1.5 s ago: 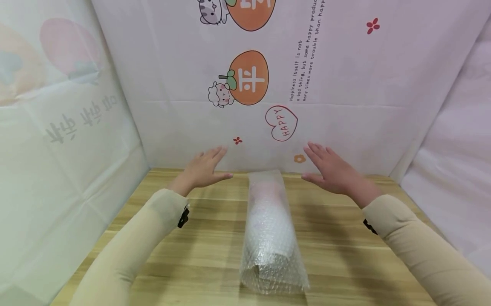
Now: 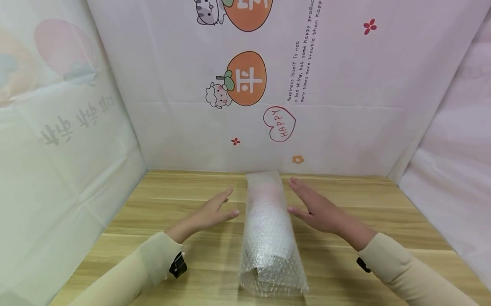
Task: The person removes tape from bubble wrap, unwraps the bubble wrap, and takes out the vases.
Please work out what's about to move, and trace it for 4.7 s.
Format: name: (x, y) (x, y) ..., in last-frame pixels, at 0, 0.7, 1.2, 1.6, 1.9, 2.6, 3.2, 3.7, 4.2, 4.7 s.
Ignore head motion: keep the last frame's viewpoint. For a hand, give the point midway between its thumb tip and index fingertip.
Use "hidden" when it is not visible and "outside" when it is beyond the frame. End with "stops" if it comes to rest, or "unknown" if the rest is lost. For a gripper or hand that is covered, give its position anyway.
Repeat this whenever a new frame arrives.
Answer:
left hand: (240, 199) (248, 214) (253, 222) (260, 222) (262, 221) stops
right hand: (294, 196) (283, 209) (277, 216) (277, 218) (278, 218) (274, 217) (266, 222) (270, 221) (272, 227) (280, 228)

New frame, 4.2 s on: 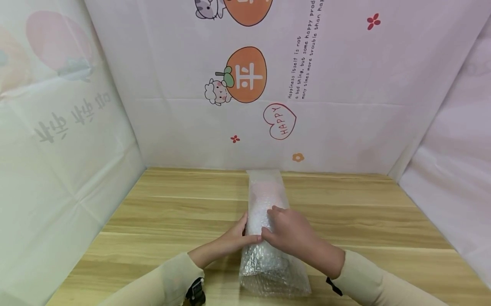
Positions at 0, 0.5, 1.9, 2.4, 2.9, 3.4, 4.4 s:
right hand: (272, 226) (280, 227) (277, 217) (276, 216) (276, 213) stops

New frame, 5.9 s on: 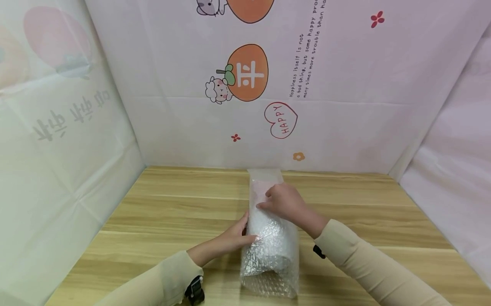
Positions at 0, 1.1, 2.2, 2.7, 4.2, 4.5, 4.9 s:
right hand: (269, 208) (273, 204) (274, 198) (275, 199) (268, 198) stops

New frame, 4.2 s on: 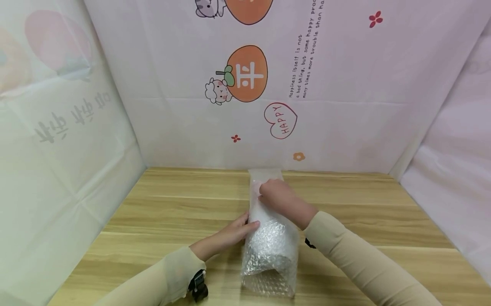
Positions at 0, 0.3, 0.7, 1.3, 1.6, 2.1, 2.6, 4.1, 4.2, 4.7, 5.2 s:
right hand: (268, 199) (269, 198) (270, 196) (272, 192) (271, 190) (266, 195) (268, 193) (266, 188) (266, 188) (266, 186) (269, 184)

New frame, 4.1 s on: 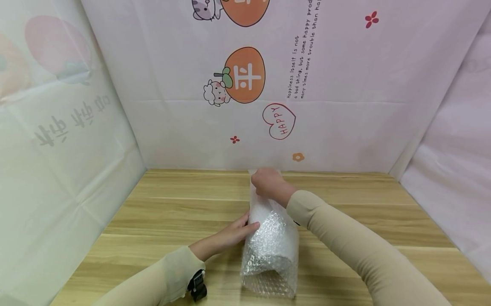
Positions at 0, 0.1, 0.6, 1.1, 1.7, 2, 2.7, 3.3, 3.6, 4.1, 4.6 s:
clear bubble wrap sheet: (270, 233) (270, 233) (270, 232) (270, 233) (270, 232) (271, 233) (271, 232) (272, 233) (273, 232) (275, 233) (283, 232)
right hand: (264, 189) (264, 188) (265, 186) (268, 184) (264, 185) (265, 184) (268, 182) (276, 177) (281, 176) (294, 173) (309, 172)

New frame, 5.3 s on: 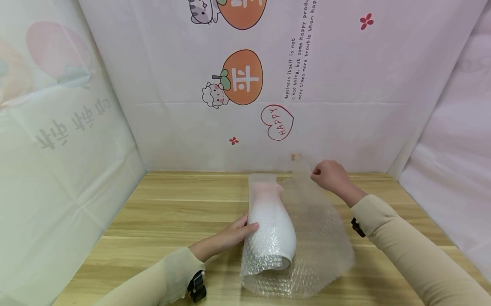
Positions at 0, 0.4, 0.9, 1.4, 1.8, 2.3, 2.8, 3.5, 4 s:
right hand: (319, 179) (326, 184) (331, 191) (335, 197) (336, 202) (338, 207) stops

